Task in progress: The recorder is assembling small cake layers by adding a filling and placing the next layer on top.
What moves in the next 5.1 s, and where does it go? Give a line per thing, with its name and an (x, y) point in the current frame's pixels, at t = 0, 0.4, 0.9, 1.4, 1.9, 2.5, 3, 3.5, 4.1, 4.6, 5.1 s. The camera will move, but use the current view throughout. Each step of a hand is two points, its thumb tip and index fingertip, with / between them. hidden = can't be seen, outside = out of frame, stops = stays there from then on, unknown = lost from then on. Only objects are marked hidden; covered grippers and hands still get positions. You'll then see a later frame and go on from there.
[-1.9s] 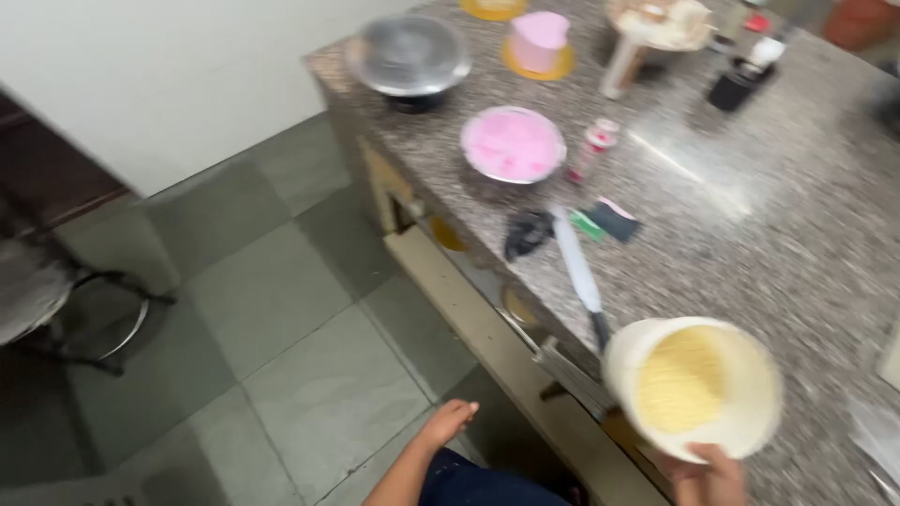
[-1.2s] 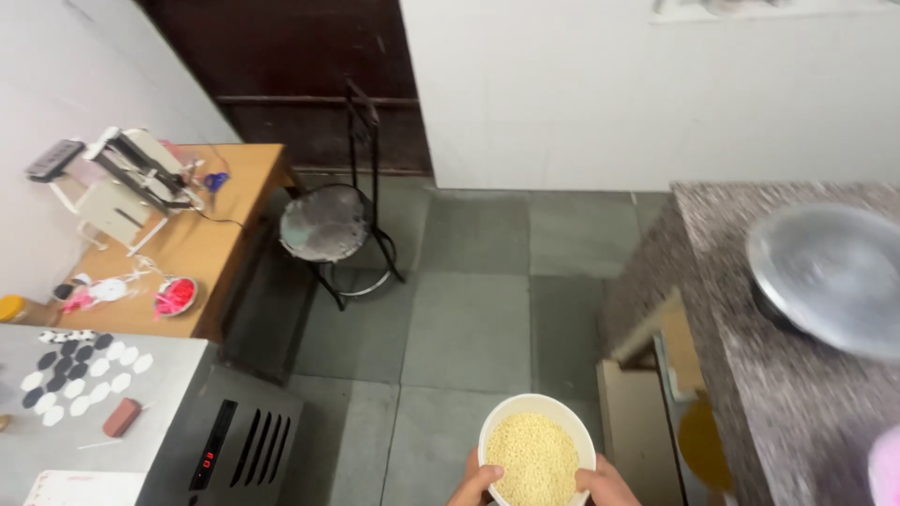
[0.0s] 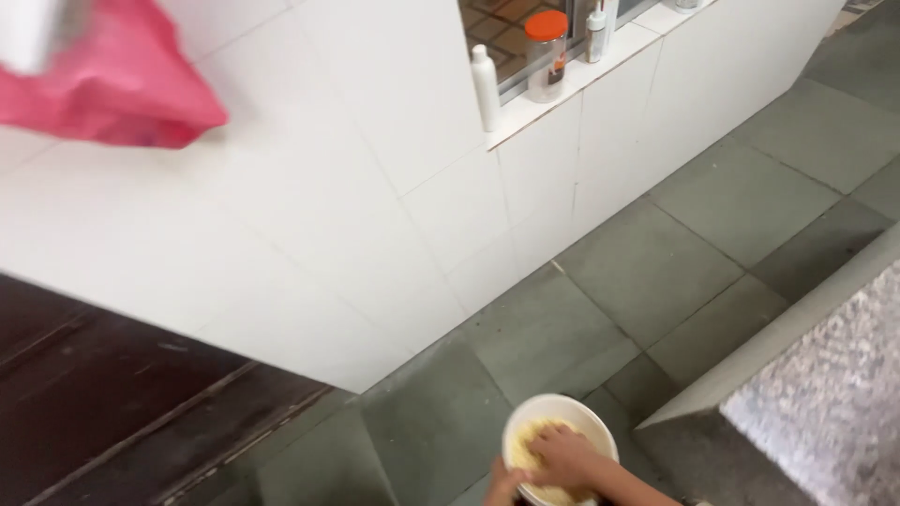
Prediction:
white plastic tub of yellow chips: (560, 450) (601, 285) (696, 178) (769, 105) outside outside outside outside outside outside hidden
left hand: (535, 481)/(540, 442) (568, 293)/(578, 285) (663, 170)/(664, 178) (732, 101)/(752, 107) (868, 13)/(880, 25) outside outside outside outside outside unknown
right hand: (532, 482)/(532, 450) (583, 317)/(577, 302) (677, 196)/(678, 189) (751, 117)/(748, 117) (898, 4)/(889, 7) outside outside outside outside outside unknown

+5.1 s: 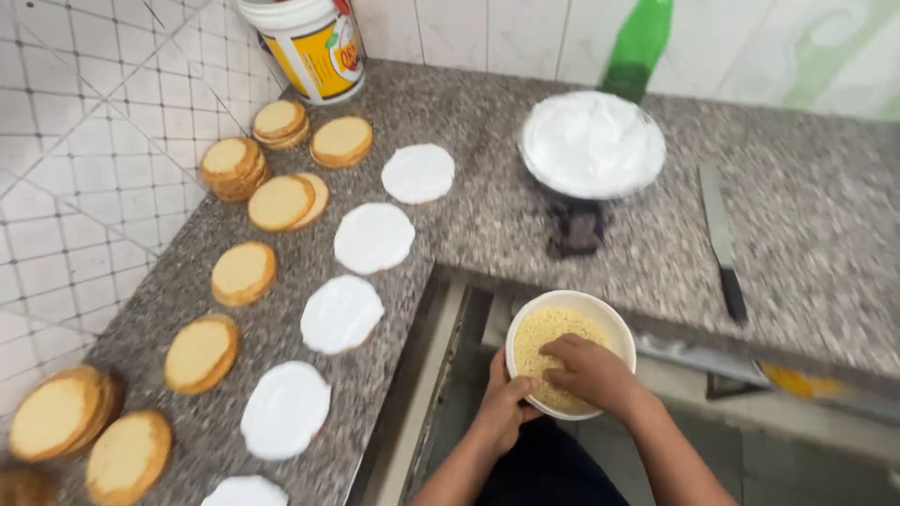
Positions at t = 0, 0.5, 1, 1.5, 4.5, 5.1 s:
white plastic tub of yellow chips: (570, 354) (508, 221) (527, 193) (547, 193) stops
left hand: (532, 381)/(515, 343) (485, 241)/(473, 232) (493, 192)/(489, 201) (492, 205)/(497, 215) (438, 447)/(447, 458) (435, 437)/(438, 433)
right hand: (551, 374)/(544, 352) (496, 239)/(487, 229) (511, 206)/(508, 195) (520, 205)/(514, 190) (539, 169)/(534, 167) (543, 201)/(537, 200)

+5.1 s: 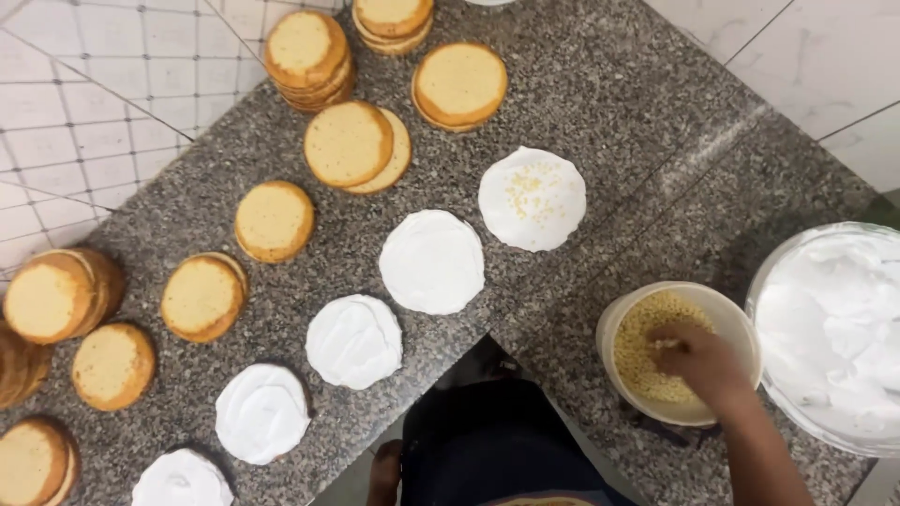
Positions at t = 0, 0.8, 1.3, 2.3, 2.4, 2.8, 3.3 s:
left hand: (401, 442)/(406, 435) (356, 490)/(364, 487) (362, 491)/(370, 493) (362, 446)/(367, 446) (362, 450)/(366, 449) (357, 476)/(366, 474) outside
right hand: (659, 350)/(652, 335) (453, 236)/(445, 233) (457, 239)/(452, 229) (664, 337)/(663, 322) (677, 319)/(679, 310) (375, 336)/(364, 326) (341, 329)/(339, 324)

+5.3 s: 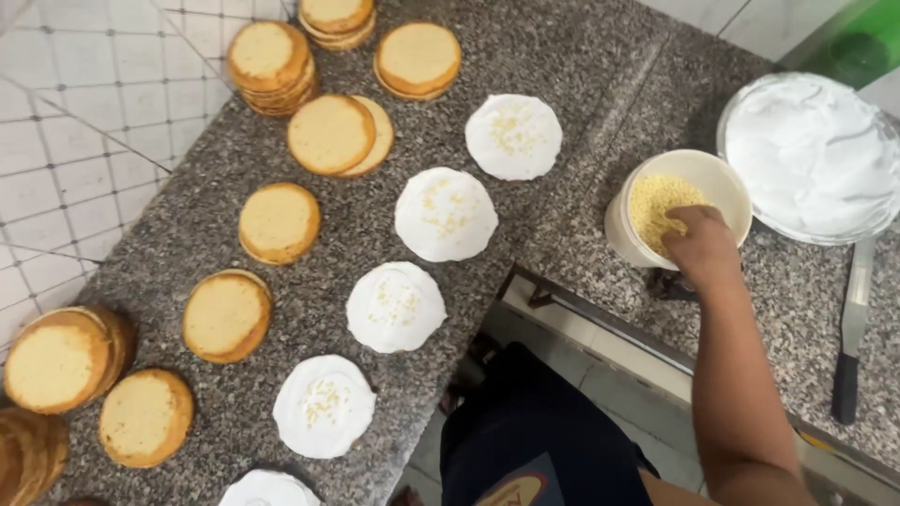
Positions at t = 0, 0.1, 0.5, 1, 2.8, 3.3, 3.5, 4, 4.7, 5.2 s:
left hand: (388, 474)/(405, 475) (388, 470)/(407, 470) (424, 468)/(425, 478) (411, 467)/(412, 464) unknown
right hand: (672, 228)/(673, 208) (662, 223)/(672, 200) (654, 239)/(645, 228) (536, 197)/(528, 197) (596, 229)/(592, 229) (640, 226)/(636, 216) (659, 222)/(657, 214) (426, 275)/(415, 262) outside outside

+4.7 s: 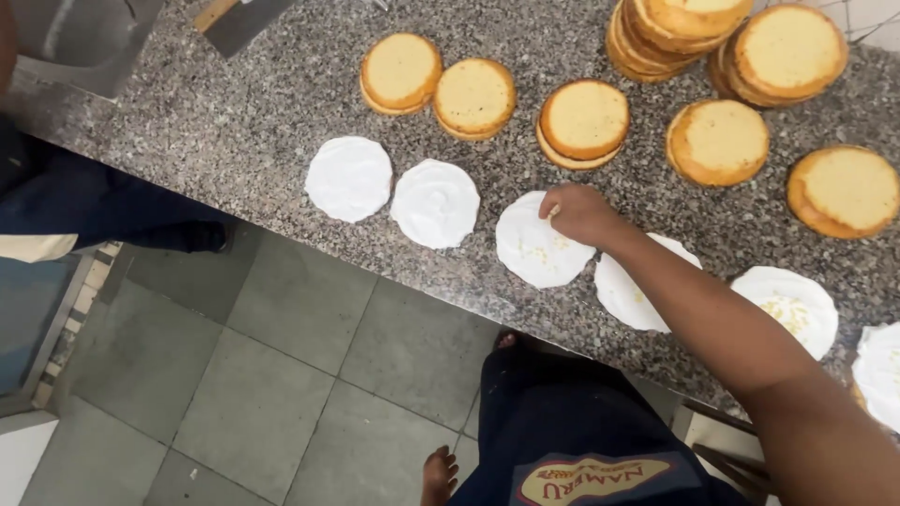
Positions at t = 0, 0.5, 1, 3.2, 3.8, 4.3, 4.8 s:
left hand: (446, 438)/(449, 441) (432, 382)/(437, 377) (440, 423)/(445, 421) (451, 333)/(447, 327) (305, 394)/(318, 399) (355, 385)/(366, 385) (327, 349)/(336, 350)
right hand: (558, 220)/(544, 213) (543, 202)/(537, 195) (441, 179)/(430, 182) (850, 317)/(830, 297) (347, 157)/(338, 157) (339, 148)/(330, 142) (317, 157)/(306, 159)

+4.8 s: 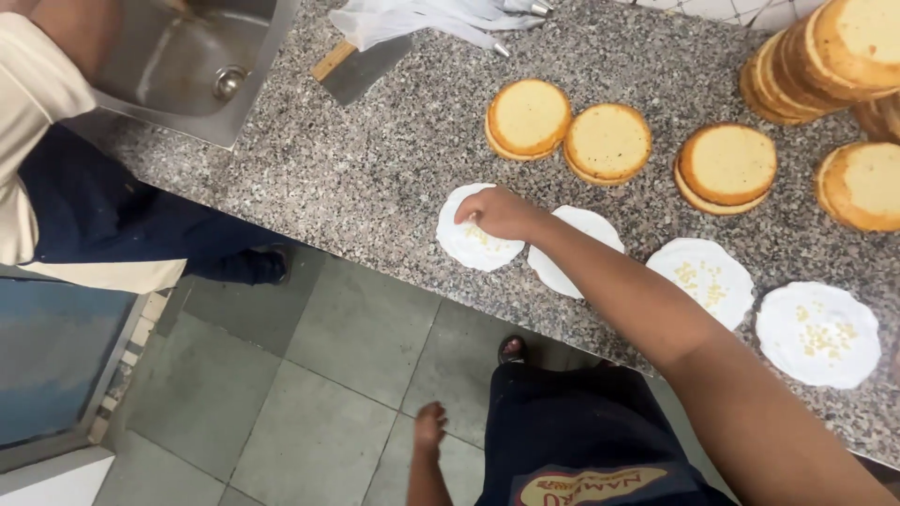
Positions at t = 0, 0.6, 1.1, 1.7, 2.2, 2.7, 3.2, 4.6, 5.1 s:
round sponge cake layer: (529, 117) (529, 117) (525, 121) (522, 115) (467, 165) (488, 193) (496, 209) stops
left hand: (435, 402)/(439, 401) (438, 427)/(440, 429) unknown
right hand: (473, 219)/(460, 220) (533, 163)/(527, 154) (529, 115)/(548, 81) (526, 107)/(523, 81) (485, 162)/(484, 139) (513, 201)/(506, 186) (606, 296)/(609, 286) (650, 357)/(645, 351) (652, 352)/(647, 347)

